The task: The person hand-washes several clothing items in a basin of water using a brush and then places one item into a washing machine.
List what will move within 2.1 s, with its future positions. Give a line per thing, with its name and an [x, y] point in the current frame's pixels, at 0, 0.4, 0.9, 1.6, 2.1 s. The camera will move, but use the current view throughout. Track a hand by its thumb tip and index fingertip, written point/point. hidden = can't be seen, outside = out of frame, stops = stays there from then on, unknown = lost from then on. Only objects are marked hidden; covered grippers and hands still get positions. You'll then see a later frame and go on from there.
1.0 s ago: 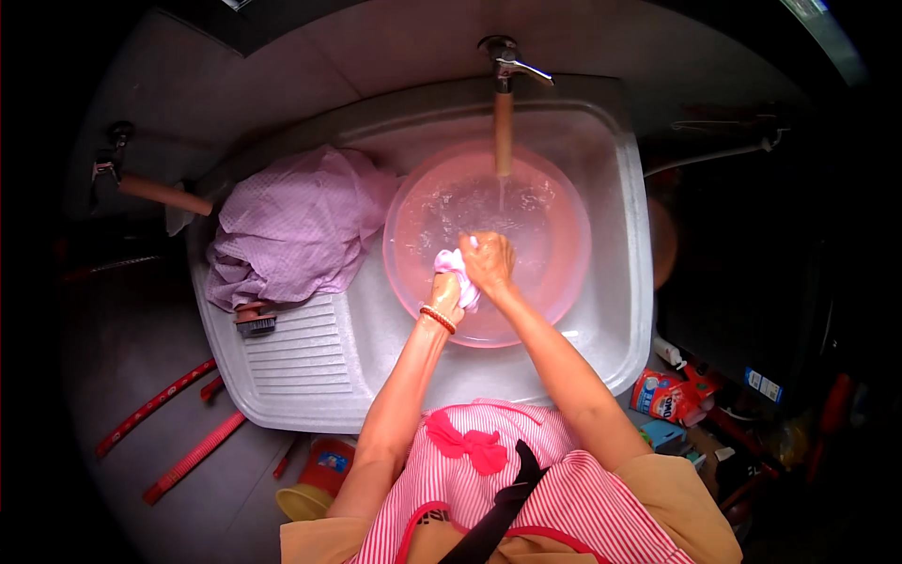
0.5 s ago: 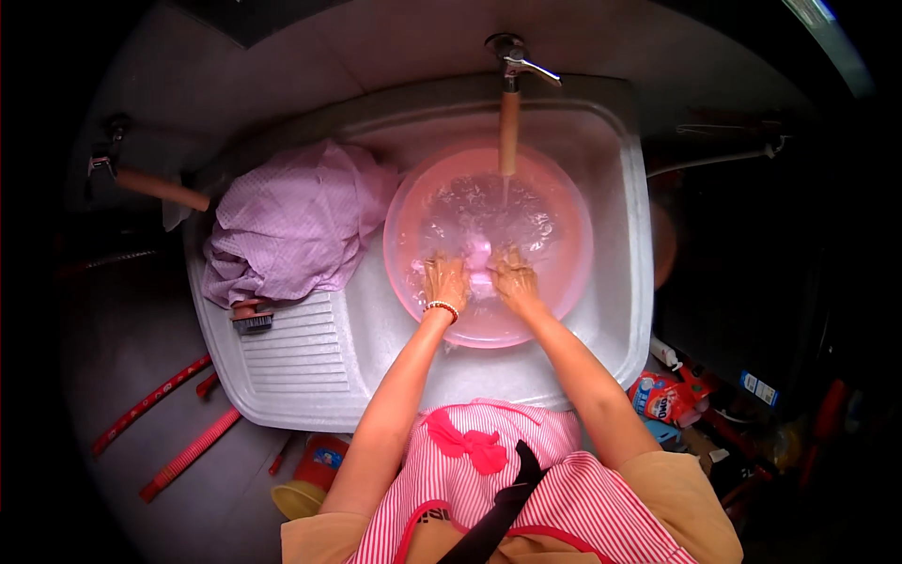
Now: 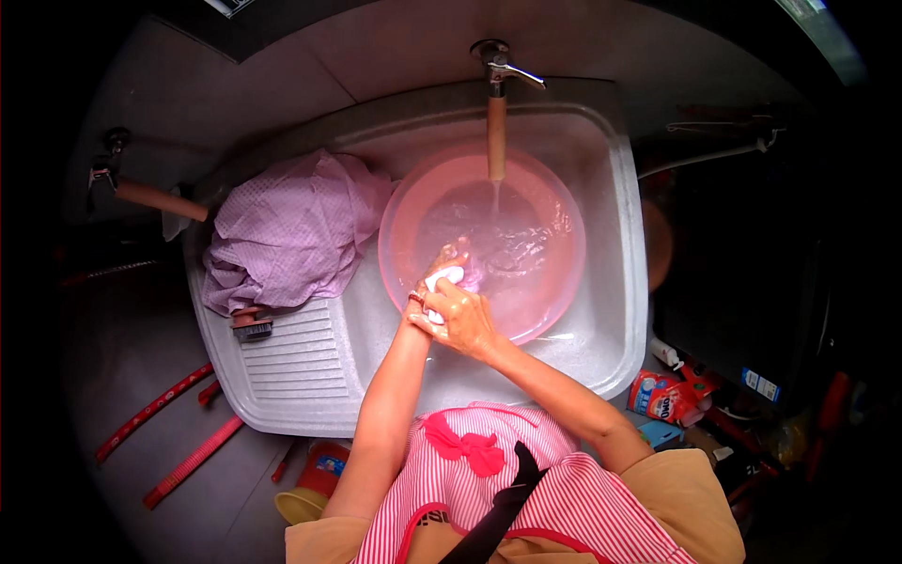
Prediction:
small light pink cloth: [448, 285] [445, 268] [480, 260] [476, 264] [448, 297]
left hand: [447, 261]/[454, 274] [441, 252]/[455, 255] [447, 263]/[429, 245] [442, 244]/[462, 250] [424, 271]/[467, 264]
right hand: [423, 304]/[432, 299] [435, 253]/[444, 264] [505, 267]/[525, 231] [472, 278]/[472, 257] [466, 327]/[448, 311]

